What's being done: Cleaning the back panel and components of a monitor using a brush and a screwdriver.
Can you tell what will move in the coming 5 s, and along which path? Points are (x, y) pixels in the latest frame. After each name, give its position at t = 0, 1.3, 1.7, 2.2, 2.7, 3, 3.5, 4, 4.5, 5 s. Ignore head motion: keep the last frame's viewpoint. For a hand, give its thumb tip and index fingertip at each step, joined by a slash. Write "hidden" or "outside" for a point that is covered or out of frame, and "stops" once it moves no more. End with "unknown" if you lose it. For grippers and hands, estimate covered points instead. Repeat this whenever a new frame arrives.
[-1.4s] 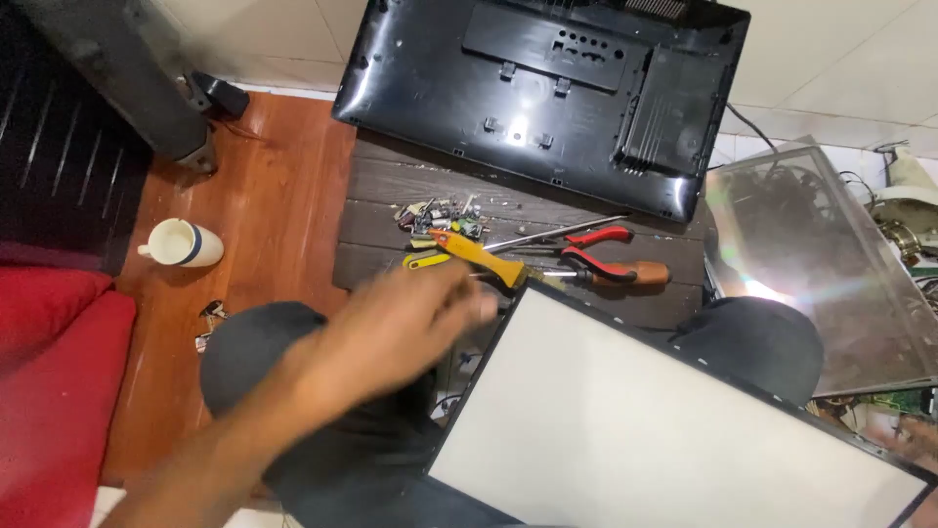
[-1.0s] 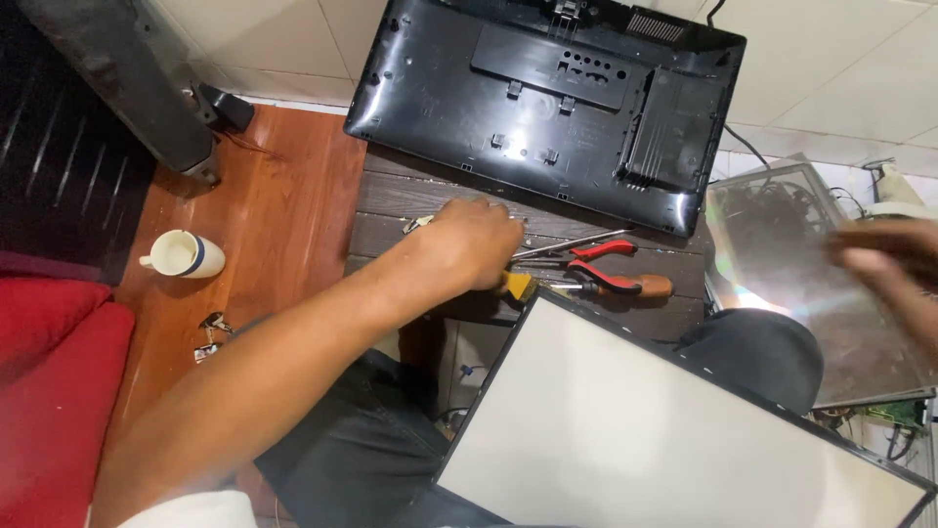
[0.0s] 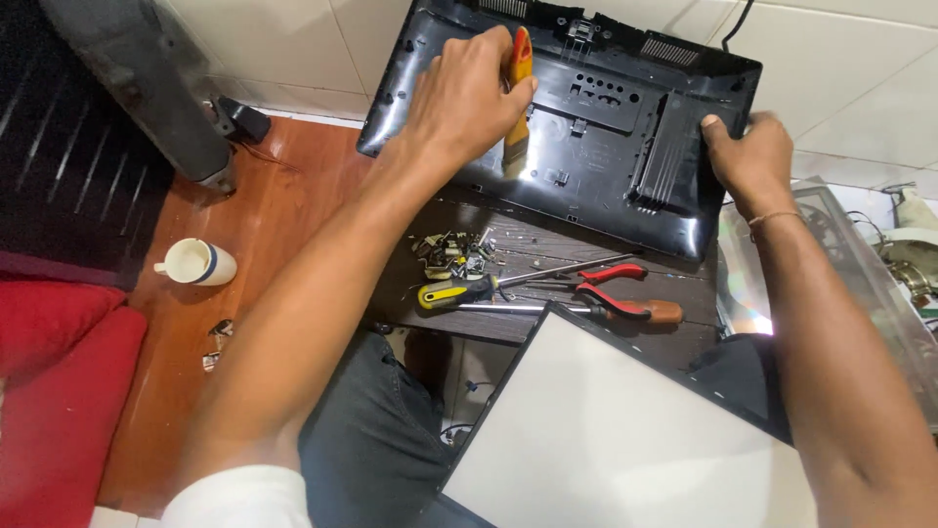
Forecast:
yellow paintbrush with red tip: (519, 100) (530, 34) (630, 66) (684, 93) (646, 80) (607, 171) (641, 148) (573, 156) (569, 134) (534, 128)
black plastic monitor back cover: (560, 120) (578, 97) (584, 97) (572, 94) (568, 92) (571, 98) (570, 96) (577, 98) (580, 101) (588, 107)
left hand: (531, 80)/(502, 78) (530, 70)/(541, 48) (617, 112)/(647, 102) (633, 143)/(688, 134) (628, 128)/(648, 99) (618, 174)/(618, 173) (639, 165)/(652, 151) (576, 150)/(571, 151) (577, 134)/(570, 130) (542, 122)/(531, 122)
right hand: (708, 116)/(731, 134) (832, 62)/(792, 94) (838, 68)/(802, 117) (839, 79)/(795, 112) (835, 86)/(798, 124) (842, 82)/(795, 111) (838, 83)/(794, 117) (840, 75)/(807, 129) (844, 70)/(815, 130) (845, 69)/(824, 138)

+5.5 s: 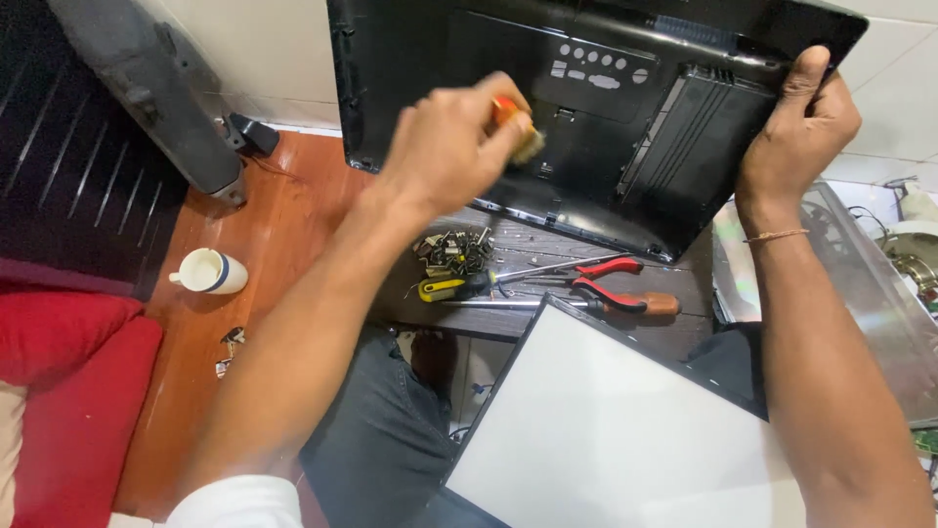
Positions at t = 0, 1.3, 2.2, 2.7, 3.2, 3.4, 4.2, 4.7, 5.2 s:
yellow paintbrush with red tip: (517, 126) (596, 222) (688, 178) (708, 127) (725, 114) (703, 126) (704, 144) (619, 20) (627, 47)
black plastic monitor back cover: (575, 103) (569, 98) (565, 99) (550, 90) (547, 88) (541, 86) (511, 93) (512, 95) (518, 99)
left hand: (525, 119)/(516, 121) (598, 230)/(602, 228) (683, 197)/(702, 171) (694, 145)/(714, 119) (710, 142)/(731, 106) (688, 146)/(700, 111) (689, 170)/(706, 141) (600, 24)/(605, 5) (635, 73)/(648, 22)
right hand: (821, 53)/(805, 120) (817, 55)/(803, 121) (845, 65)/(820, 123) (835, 52)/(769, 39) (822, 53)/(769, 80) (814, 53)/(766, 57) (808, 57)/(769, 97) (814, 56)/(774, 100) (809, 57)/(787, 108)

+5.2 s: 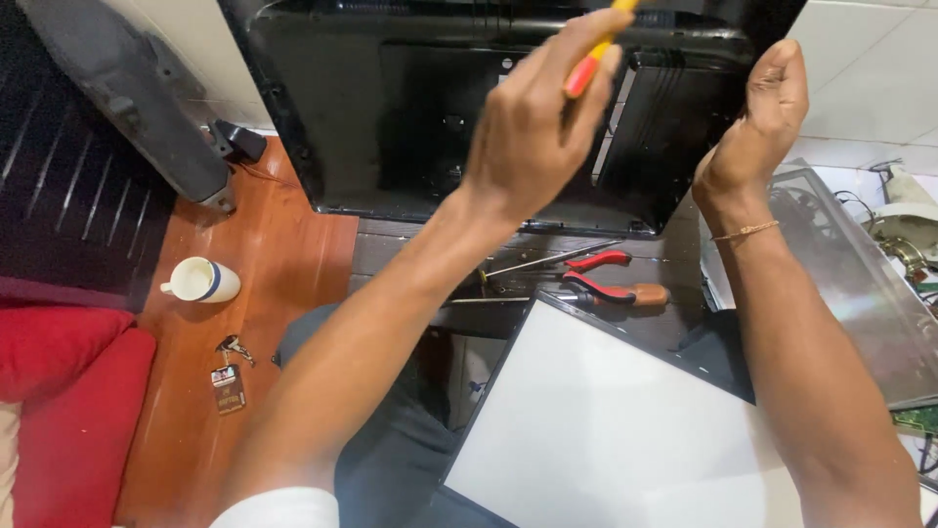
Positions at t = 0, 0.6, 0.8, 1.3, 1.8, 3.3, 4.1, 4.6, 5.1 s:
yellow paintbrush with red tip: (604, 41) (609, 51) (599, 52) (576, 48) (585, 50) (566, 78) (605, 79) (558, 54) (519, 62)
black plastic monitor back cover: (501, 97) (510, 101) (512, 100) (518, 101) (518, 107) (532, 109) (539, 109) stops
left hand: (613, 66)/(623, 15) (585, 98)/(621, 67) (577, 97)/(618, 73) (566, 94)/(594, 57) (577, 84)/(597, 56) (543, 116)/(574, 92) (609, 119)/(622, 96) (566, 100)/(574, 67) (531, 79)/(533, 59)
right hand: (785, 45)/(766, 97) (798, 47)/(773, 96) (794, 48)/(772, 99) (796, 50)/(772, 97) (801, 45)/(776, 95) (803, 55)/(779, 97) (803, 56)/(780, 99) (808, 53)/(781, 96) (812, 54)/(779, 94)

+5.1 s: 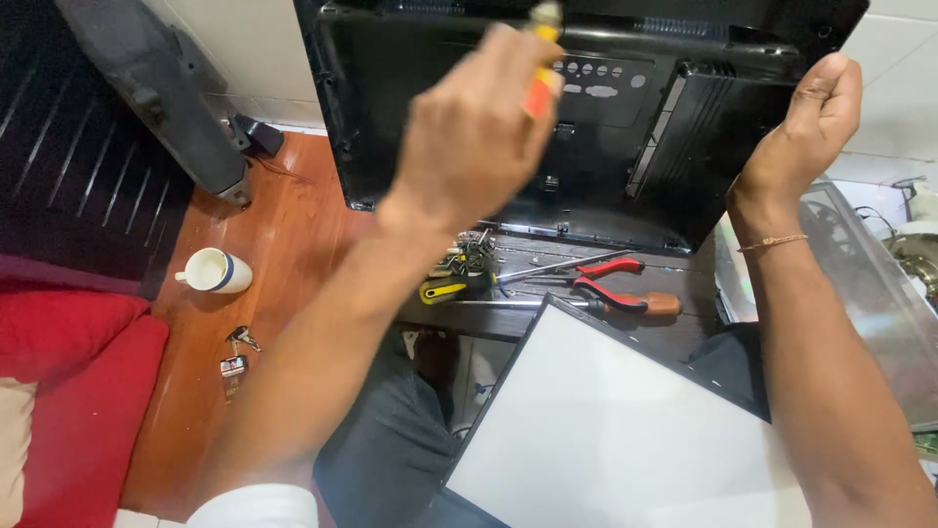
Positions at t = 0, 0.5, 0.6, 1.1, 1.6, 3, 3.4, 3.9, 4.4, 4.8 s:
yellow paintbrush with red tip: (542, 62) (495, 36) (409, 13) (393, 10) (464, 26) (343, 10) (353, 15) (353, 27) (381, 71) (397, 123)
black plastic monitor back cover: (563, 109) (569, 111) (570, 111) (572, 110) (587, 107) (583, 107) (585, 106) (589, 107) (598, 103) (608, 92)
left hand: (553, 79)/(556, 59) (501, 50)/(508, 27) (429, 5)/(416, 20) (409, 6)/(399, 7) (460, 76)/(483, 65) (358, 8)/(344, 12) (369, 11)/outside (368, 26)/(375, 2) (374, 85)/(381, 67) (368, 148)/(391, 120)
right hand: (842, 62)/(805, 103) (847, 61)/(815, 102) (844, 58)/(815, 103) (838, 64)/(808, 106) (852, 61)/(820, 105) (848, 61)/(815, 100) (852, 60)/(821, 101) (853, 61)/(821, 102) (855, 63)/(827, 104) (860, 66)/(837, 108)

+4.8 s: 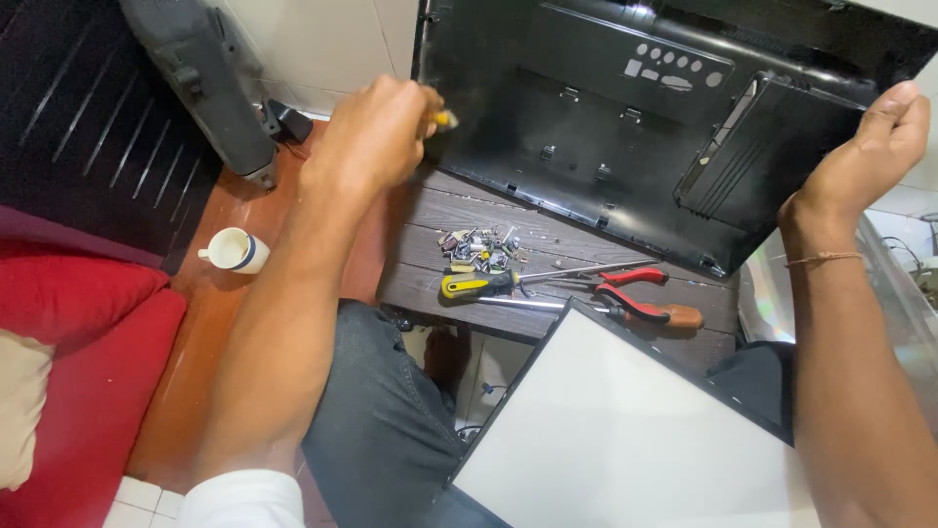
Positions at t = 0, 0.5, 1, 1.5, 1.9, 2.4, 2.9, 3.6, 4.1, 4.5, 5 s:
yellow paintbrush with red tip: (440, 117) (441, 92) (437, 68) (430, 97) (433, 116) (465, 101) (468, 79) (517, 132) (541, 164) (540, 140) (550, 132)
left hand: (409, 140)/(433, 114) (396, 123)/(429, 102) (393, 103)/(421, 72) (378, 125)/(400, 110) (394, 136)/(410, 118) (412, 127)/(439, 117) (414, 125)/(448, 97) (459, 154)/(491, 146) (486, 188)/(528, 177) (494, 179)/(525, 161) (508, 166)/(542, 148)
right hand: (912, 92)/(884, 133) (920, 92)/(888, 132) (922, 94)/(886, 91) (914, 94)/(895, 74) (914, 96)/(909, 65) (916, 96)/(911, 67) (919, 97)/(904, 68) (919, 95)/(899, 68) (927, 94)/(894, 89) (928, 95)/(900, 133) outside/(903, 126)

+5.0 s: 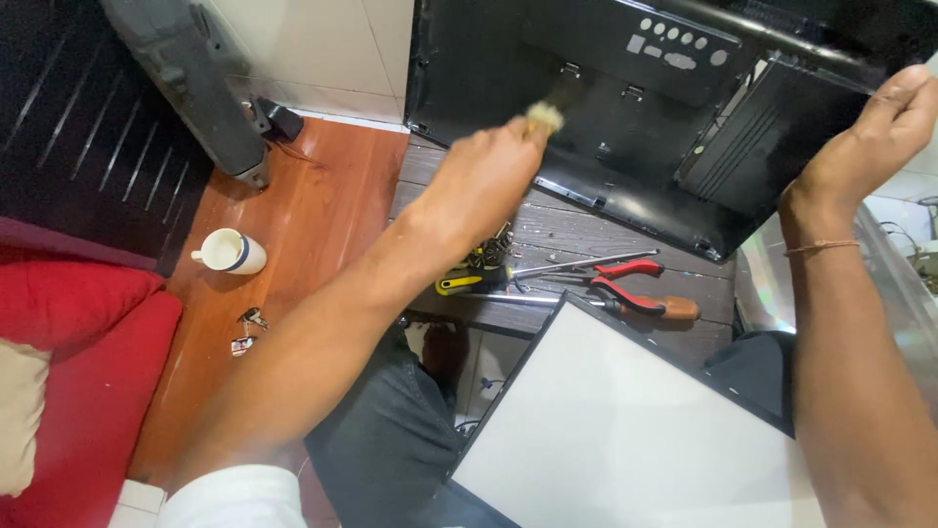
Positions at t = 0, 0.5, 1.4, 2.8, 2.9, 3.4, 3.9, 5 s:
yellow paintbrush with red tip: (538, 126) (568, 119) (517, 118) (544, 168) (562, 167) (573, 170) (523, 171) (489, 124)
left hand: (496, 161)/(530, 142) (511, 172)/(561, 130) (467, 160)/(499, 122) (511, 197)/(532, 191) (522, 192)/(545, 179) (527, 196)/(558, 179) (485, 183)/(497, 189) (497, 132)/(477, 147)
right hand: (928, 74)/(893, 111) (925, 73)/(895, 110) (934, 76)/(899, 96) (931, 69)/(891, 97) (925, 73)/(892, 108) (926, 73)/(886, 98) (927, 73)/(891, 100) (913, 80)/(923, 48)

